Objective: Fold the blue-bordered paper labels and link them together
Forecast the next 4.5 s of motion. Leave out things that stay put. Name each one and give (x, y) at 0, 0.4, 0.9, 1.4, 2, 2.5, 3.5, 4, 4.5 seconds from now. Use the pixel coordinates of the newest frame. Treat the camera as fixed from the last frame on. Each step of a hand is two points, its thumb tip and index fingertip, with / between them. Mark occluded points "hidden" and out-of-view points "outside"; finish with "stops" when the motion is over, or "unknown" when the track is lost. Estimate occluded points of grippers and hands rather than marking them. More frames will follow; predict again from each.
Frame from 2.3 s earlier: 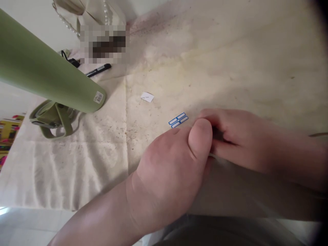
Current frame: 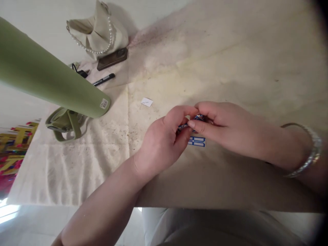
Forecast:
bunch of blue-bordered paper labels: (192, 122) (190, 116) (187, 122) (183, 117) (183, 118) (184, 125) (188, 137) (191, 138) (192, 139)
left hand: (189, 130)/(196, 114) (185, 124)/(188, 110) (184, 128)/(184, 130) (184, 122)/(186, 121) (185, 125)/(186, 125) (187, 130)/(183, 134) (189, 140)/(187, 140) (189, 141)/(187, 141) (189, 143)/(188, 140)
right hand: (189, 123)/(196, 128) (191, 119)/(196, 124) (195, 114)/(195, 119) (195, 114)/(193, 117) (191, 117)/(191, 119) (191, 122)/(191, 127) (189, 140)/(195, 143) stops

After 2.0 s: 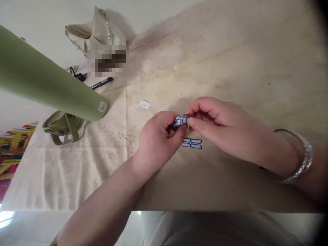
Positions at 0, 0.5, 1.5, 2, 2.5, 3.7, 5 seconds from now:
bunch of blue-bordered paper labels: (180, 122) (181, 128) (185, 139) (188, 141) (189, 142) (189, 141) (183, 121)
left hand: (182, 127)/(183, 128) (184, 133)/(180, 137) (186, 142)/(184, 143) (186, 143)/(184, 143) (186, 145)/(185, 143) (186, 143)/(182, 143) (184, 130)/(185, 131)
right hand: (187, 120)/(187, 122) (187, 125)/(188, 130) (186, 143)/(192, 146) (186, 144)/(193, 148) (187, 144)/(192, 146) (188, 144)/(192, 147) (188, 121)/(202, 131)

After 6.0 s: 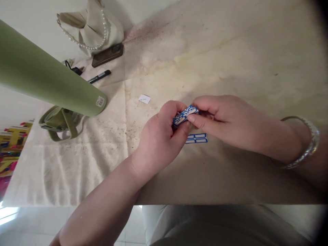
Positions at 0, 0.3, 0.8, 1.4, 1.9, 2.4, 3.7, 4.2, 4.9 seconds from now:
bunch of blue-bordered paper labels: (184, 115) (185, 116) (185, 119) (186, 120) (187, 122) (188, 123) (189, 126) (191, 129) (191, 133)
left hand: (189, 123)/(187, 116) (185, 124)/(187, 118) (190, 128)/(189, 114) (192, 129)/(191, 111) (193, 131)/(193, 112) (193, 133)/(194, 112) (194, 135)/(192, 115) (192, 138)/(192, 118) (194, 140)/(192, 119)
right hand: (189, 117)/(203, 126) (188, 118)/(202, 127) (188, 119)/(201, 126) (187, 120)/(196, 128) (186, 121)/(191, 126) (186, 121)/(191, 126) (186, 124)/(190, 128) (188, 126)/(189, 130) (189, 127)/(193, 131)

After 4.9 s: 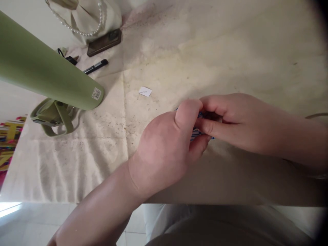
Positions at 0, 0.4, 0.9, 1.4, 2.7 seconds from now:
bunch of blue-bordered paper labels: (197, 128) (195, 125) (192, 121) (189, 116) (192, 112)
left hand: (201, 137)/(199, 113) (206, 148)/(204, 124) (195, 133)/(199, 117) (194, 123)/(197, 109) (194, 119)/(204, 109)
right hand: (196, 122)/(198, 126) (196, 127)/(197, 131) (196, 125)/(194, 128) (194, 116)/(211, 125) (200, 113)/(199, 118)

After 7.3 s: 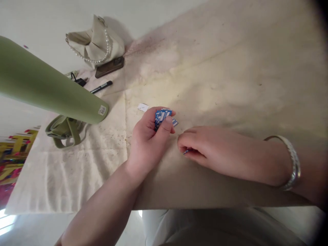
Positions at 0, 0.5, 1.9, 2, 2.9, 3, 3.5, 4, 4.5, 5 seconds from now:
bunch of blue-bordered paper labels: (163, 117) (171, 123) (175, 133) (175, 134) (155, 119) (155, 120) (156, 120) (153, 119) (154, 119) (155, 121)
blue-bordered label sheet: (187, 151) (181, 139) (179, 141) (180, 141) hidden hidden hidden hidden hidden hidden
left hand: (171, 117)/(173, 116) (180, 125)/(184, 129) (188, 131)/(194, 130) (188, 130)/(195, 128) (166, 120)/(170, 118) (166, 120)/(169, 116) (167, 119)/(170, 119) (165, 120)/(168, 118) (164, 121)/(167, 119) (167, 123)/(170, 121)
right hand: (188, 150)/(188, 158) (184, 131)/(183, 132) (178, 143)/(162, 122) (179, 141)/(162, 122) (181, 141)/(175, 131) (181, 141)/(175, 130) (177, 160)/(169, 134) (178, 153)/(171, 136) (180, 150)/(171, 139) (179, 149)/(176, 142)

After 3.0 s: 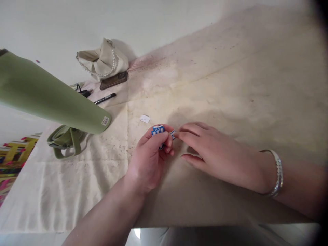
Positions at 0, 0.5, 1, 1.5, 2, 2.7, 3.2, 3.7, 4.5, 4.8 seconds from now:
bunch of blue-bordered paper labels: (158, 133) (159, 133) (157, 132) (157, 132) (159, 134) (166, 138) (167, 138) (167, 138) (168, 139) (169, 140)
blue-bordered label sheet: (173, 135) (173, 135) (173, 135) hidden hidden hidden hidden hidden (186, 153) (187, 154)
left hand: (169, 133)/(172, 130) (170, 133)/(173, 132) (168, 133)/(170, 131) (167, 134)/(170, 132) (169, 136)/(173, 134) (174, 141)/(180, 139) (176, 141)/(183, 141) (175, 141)/(182, 140) (177, 142)/(183, 144) (179, 143)/(184, 145)
right hand: (183, 153)/(177, 142) (179, 172)/(171, 145) (180, 165)/(173, 148) (182, 162)/(173, 151) (181, 161)/(177, 154) stops

